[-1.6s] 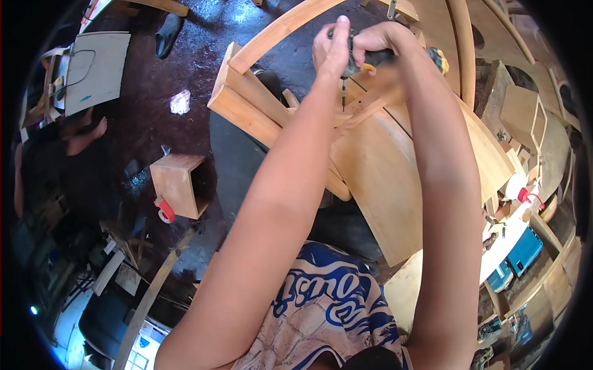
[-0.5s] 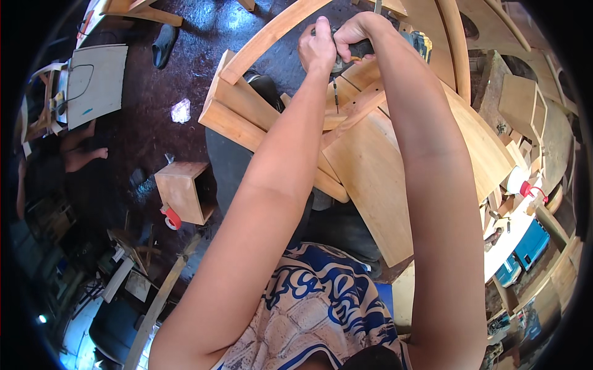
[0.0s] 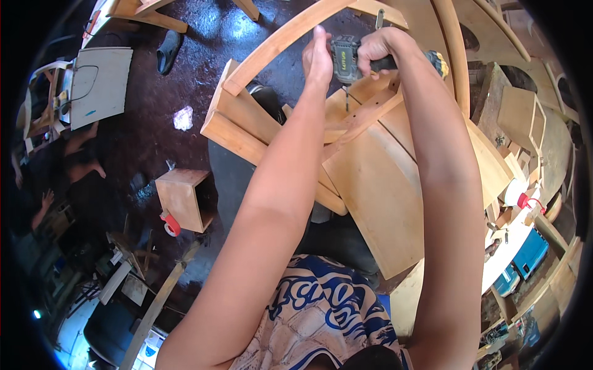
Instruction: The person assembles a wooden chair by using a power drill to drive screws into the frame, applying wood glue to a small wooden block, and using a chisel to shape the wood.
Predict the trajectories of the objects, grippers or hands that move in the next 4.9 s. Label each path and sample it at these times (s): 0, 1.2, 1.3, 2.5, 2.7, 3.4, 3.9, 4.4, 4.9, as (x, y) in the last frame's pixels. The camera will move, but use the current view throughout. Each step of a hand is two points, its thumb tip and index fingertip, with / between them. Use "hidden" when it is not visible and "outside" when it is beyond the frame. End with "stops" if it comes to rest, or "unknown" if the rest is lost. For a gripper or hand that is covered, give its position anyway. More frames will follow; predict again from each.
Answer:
cordless power drill: (371, 61) (444, 305) (441, 295) (455, 305) (450, 317) (380, 322) (383, 322) (390, 332) (457, 314)
long dark screw: hidden hidden hidden (526, 111) (377, 224) (327, 216) (333, 224) (405, 231) (526, 260)
left hand: (315, 27)/(330, 37) (512, 146)/(509, 139) (496, 131)/(493, 124) (522, 104)/(519, 111) (374, 211)/(369, 221) (325, 226)/(333, 227) (329, 233)/(342, 235) (391, 248)/(411, 246) (406, 211)/(416, 197)
right hand: (368, 75)/(371, 74) (444, 299)/(452, 292) (440, 291)/(447, 282) (456, 320)/(471, 297) (450, 328)/(465, 292) (365, 315)/(385, 292) (365, 313)/(387, 293) (383, 328)/(419, 289) (457, 309)/(474, 296)

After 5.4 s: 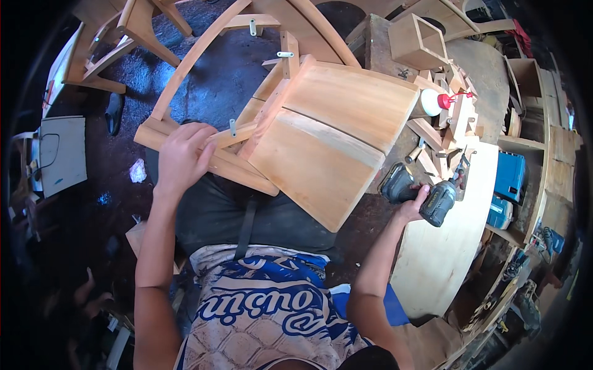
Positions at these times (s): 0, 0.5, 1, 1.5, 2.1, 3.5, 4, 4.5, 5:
cordless power drill: (420, 194) (421, 198) (421, 198) (421, 198) (421, 198) (423, 199) (470, 160) (270, 53) (267, 63)
left hand: (214, 140)/(215, 130) (258, 129)/(247, 122) (255, 136)/(244, 126) (255, 135)/(244, 126) (254, 132)/(240, 125) (262, 92)/(250, 81) (241, 5)/(251, 5) (246, 23)/(260, 29) (256, 39)/(248, 44)
right hand: (427, 187)/(423, 186) (386, 216)/(403, 214) (342, 192)/(379, 173) (341, 192)/(377, 173) (341, 190)/(376, 173) (417, 193)/(422, 193) (469, 177)/(479, 141) (295, 62)/(292, 60) (274, 74)/(276, 72)

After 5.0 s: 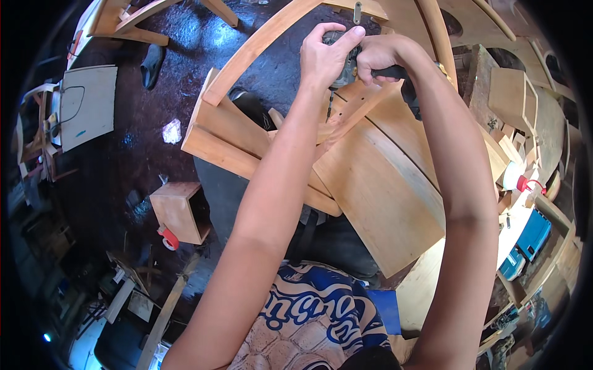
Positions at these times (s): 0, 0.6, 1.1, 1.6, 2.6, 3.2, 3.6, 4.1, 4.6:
left hand: (361, 32)/(343, 31) (362, 35)/(344, 37) (358, 33)/(341, 34) (354, 32)/(338, 35) (345, 31)/(335, 35) (355, 34)/(345, 36) (351, 35)/(343, 38) (342, 35)/(336, 36) (342, 35)/(336, 36)

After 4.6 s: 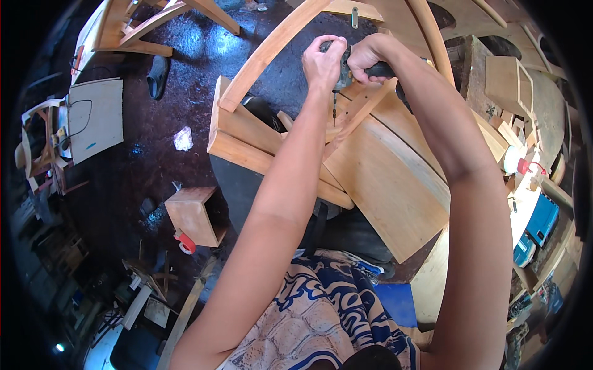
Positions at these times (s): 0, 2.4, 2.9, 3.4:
cordless power drill: (363, 68) (365, 82) (374, 67) (514, 259)
left hand: (342, 40)/(336, 40) (345, 55)/(338, 52) (303, 32)/(313, 32) (342, 93)/(339, 82)
right hand: (368, 81)/(368, 78) (366, 95)/(365, 93) (376, 82)/(379, 82) (504, 251)/(520, 237)

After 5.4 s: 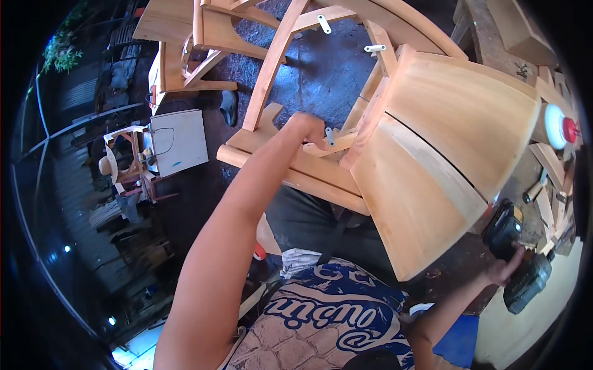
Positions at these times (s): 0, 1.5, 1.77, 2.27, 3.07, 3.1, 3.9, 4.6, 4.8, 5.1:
cordless power drill: (517, 259) (520, 271) stops
wooden chair frame: (375, 116) (346, 101) (329, 85) (304, 72) (328, 51) stops
small wooden block with metal tab: hidden hidden hidden hidden (552, 276) (552, 276) (564, 272) hidden hidden (411, 352)
left hand: (323, 151)/(314, 141) (227, 106)/(231, 104) (223, 97)/(227, 98) (241, 133)/(247, 133) (320, 174)/(316, 162) (319, 177)/(314, 165) (460, 201)/(465, 193) (448, 205)/(453, 198) (452, 259)/(473, 221) (420, 272)/(444, 244)
right hand: (514, 254)/(519, 248) (364, 219)/(422, 184) (322, 187)/(362, 138) (327, 104)/(313, 25) (439, 82)/(464, 60) (439, 131)/(453, 113) (536, 237)/(546, 228) unknown

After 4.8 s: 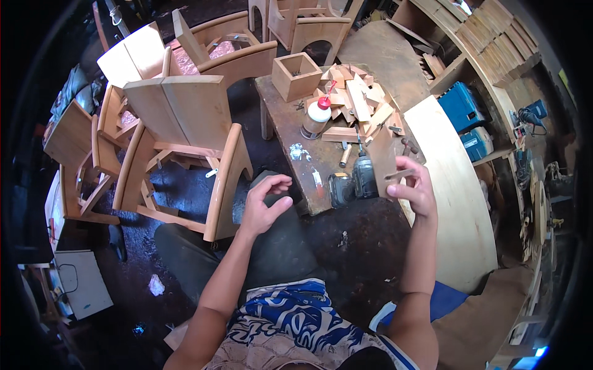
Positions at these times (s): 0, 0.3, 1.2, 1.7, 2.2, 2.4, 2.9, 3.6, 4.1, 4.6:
small wooden block with metal tab: (385, 165) (286, 223) (253, 178) (257, 183) (265, 195) (275, 201) (281, 192) (272, 187) (251, 188) (232, 184)
red-handled glue spreader blade: (318, 182) (318, 182) (318, 182) (318, 182) (318, 182) (318, 182) (318, 182) (319, 183) (305, 174) hidden
left hand: (292, 204)/(290, 181) (293, 239)/(291, 212) (286, 202)/(277, 189) (289, 204)/(279, 190) (281, 208)/(271, 196) (283, 212)/(276, 197) (287, 208)/(280, 192) (280, 195)/(273, 183) (267, 192)/(261, 184) (243, 191)/(238, 185)
right hand: (388, 193)/(384, 165) (313, 231)/(307, 208) (301, 106)/(303, 108) (299, 109)/(304, 110) (352, 227)/(350, 227) (377, 185)/(374, 187) (337, 167)/(341, 169) (320, 194)/(329, 188) (310, 183)/(317, 183) (290, 204)/(289, 202)

